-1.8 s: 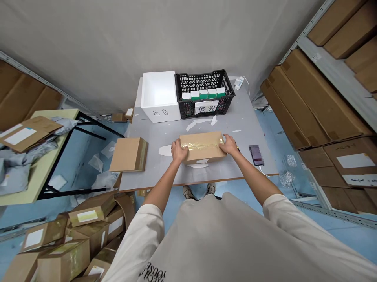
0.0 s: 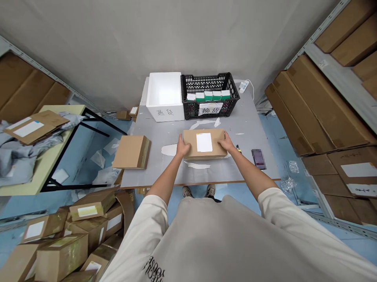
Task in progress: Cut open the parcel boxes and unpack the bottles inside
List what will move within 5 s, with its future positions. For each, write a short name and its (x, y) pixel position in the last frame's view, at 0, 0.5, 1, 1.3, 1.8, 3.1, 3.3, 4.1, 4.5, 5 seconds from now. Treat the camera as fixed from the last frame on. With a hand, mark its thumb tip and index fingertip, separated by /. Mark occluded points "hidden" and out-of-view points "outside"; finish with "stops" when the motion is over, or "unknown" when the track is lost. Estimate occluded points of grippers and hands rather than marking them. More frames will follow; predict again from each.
long taped cardboard box with white label: (204, 144) (207, 136) (208, 142) (208, 142) (187, 138) (206, 139) (204, 138) (177, 141) (186, 143) (200, 147)
left hand: (189, 145)/(181, 134) (187, 133)/(181, 130) (188, 146)/(188, 139) (198, 149)/(200, 142) (198, 140)/(197, 133) (199, 144)/(203, 137) (210, 144)/(214, 139) (161, 144)/(159, 136) (169, 148)/(167, 140) (184, 154)/(182, 147)
right hand: (220, 141)/(225, 130) (231, 128)/(233, 129) (227, 143)/(229, 140) (227, 142)/(229, 140) (200, 135)/(203, 128) (222, 135)/(223, 134) (226, 131)/(220, 134) (198, 144)/(201, 140) (205, 147)/(207, 141) (220, 151)/(221, 146)

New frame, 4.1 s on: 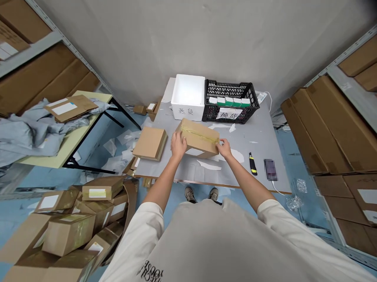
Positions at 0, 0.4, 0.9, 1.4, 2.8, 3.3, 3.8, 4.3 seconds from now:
long taped cardboard box with white label: (198, 139) (206, 142) (218, 147) (221, 146) (218, 147) stops
black and yellow utility knife: (253, 164) (253, 164) (253, 164) (253, 161) (221, 141) (209, 143) stops
left hand: (184, 138)/(183, 131) (190, 143)/(189, 136) (202, 151)/(201, 145) (216, 156)/(217, 150) (208, 155)/(209, 149) stops
right hand: (216, 144)/(219, 141) (222, 148)/(225, 143) (237, 154)/(238, 150) (250, 164)/(252, 162) (222, 143)/(221, 142) (211, 145)/(211, 144) stops

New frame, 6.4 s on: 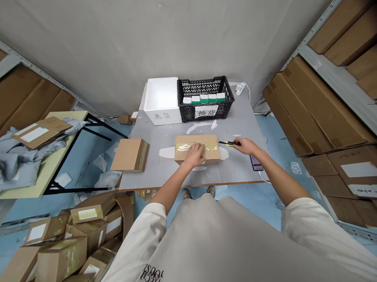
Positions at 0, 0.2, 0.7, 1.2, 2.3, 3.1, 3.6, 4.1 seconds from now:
black and yellow utility knife: (232, 143) (231, 144) (228, 144) (224, 143) (233, 152) (230, 147) (226, 149) (228, 147)
left hand: (204, 159)/(204, 147) (206, 161)/(207, 148) (205, 162)/(207, 147) (204, 163)/(207, 148) (205, 163)/(207, 148) (204, 147)/(205, 138) (203, 146)/(203, 137) (203, 146)/(203, 137)
right hand: (234, 146)/(233, 144) (233, 146)/(233, 146) (231, 146)/(230, 146) (228, 144)/(227, 145) (227, 153)/(231, 155) (231, 147)/(231, 151) (229, 153)/(225, 148) (230, 149)/(228, 144)

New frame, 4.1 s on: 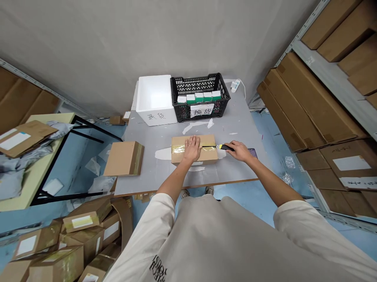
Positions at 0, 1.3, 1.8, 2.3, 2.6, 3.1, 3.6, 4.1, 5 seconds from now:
long taped cardboard box with white label: (194, 149) (195, 146) (198, 147) (197, 146) (192, 144) (186, 151) stops
black and yellow utility knife: (226, 147) (209, 138) (210, 142) (207, 131) (209, 130) (212, 147) (216, 144) (215, 143) (219, 148)
left hand: (201, 146)/(200, 137) (187, 153)/(185, 146) (190, 148)/(190, 143) (212, 155)/(203, 140) (201, 160)/(202, 142) (202, 159)/(199, 146) (203, 161)/(199, 147) (203, 161)/(200, 149) (194, 147)/(196, 140)
right hand: (228, 149)/(226, 143) (209, 142)/(211, 140) (210, 145)/(212, 145) (208, 134)/(209, 134) (211, 134)/(212, 135) (211, 147)/(212, 148) (216, 146)/(218, 146) (217, 144)/(215, 144) (219, 151)/(216, 148)

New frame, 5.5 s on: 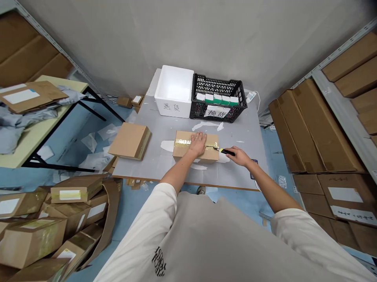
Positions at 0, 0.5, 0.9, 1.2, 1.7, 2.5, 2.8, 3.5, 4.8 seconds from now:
long taped cardboard box with white label: (196, 146) (196, 146) (197, 146) (197, 146) (198, 148) (207, 154) (207, 151) (207, 142) (209, 145)
black and yellow utility knife: (226, 151) (226, 151) (228, 149) (236, 145) (221, 148) (235, 143) (233, 146) (230, 148) (232, 141)
left hand: (205, 146)/(206, 135) (206, 146)/(207, 135) (206, 146)/(207, 136) (206, 147)/(206, 138) (190, 160)/(187, 144) (201, 147)/(195, 137) (198, 145)/(189, 132) (192, 151)/(189, 144) (197, 153)/(199, 148)
right hand: (227, 155)/(224, 149) (227, 154)/(224, 148) (231, 151)/(229, 145) (236, 148)/(236, 143) (220, 151)/(220, 148) (233, 144)/(234, 145) (231, 147)/(232, 148) (228, 149)/(230, 150) (231, 143)/(231, 139)

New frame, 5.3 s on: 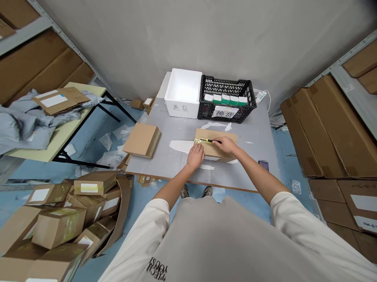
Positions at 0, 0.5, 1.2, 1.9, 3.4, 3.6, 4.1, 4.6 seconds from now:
black and yellow utility knife: (212, 141) (207, 140) (209, 140) (229, 143) (253, 148) (252, 150) (251, 147) (245, 146)
left hand: (204, 153)/(205, 145) (204, 153)/(205, 146) (203, 153)/(203, 146) (204, 153)/(204, 146) (210, 153)/(213, 145) (222, 156)/(222, 145) stops
right hand: (213, 142)/(211, 142) (206, 141)/(207, 141) (210, 141)/(211, 142) (230, 145)/(230, 147) (256, 149)/(255, 152) (256, 150)/(255, 154) (253, 151)/(251, 151) (248, 148)/(246, 148)

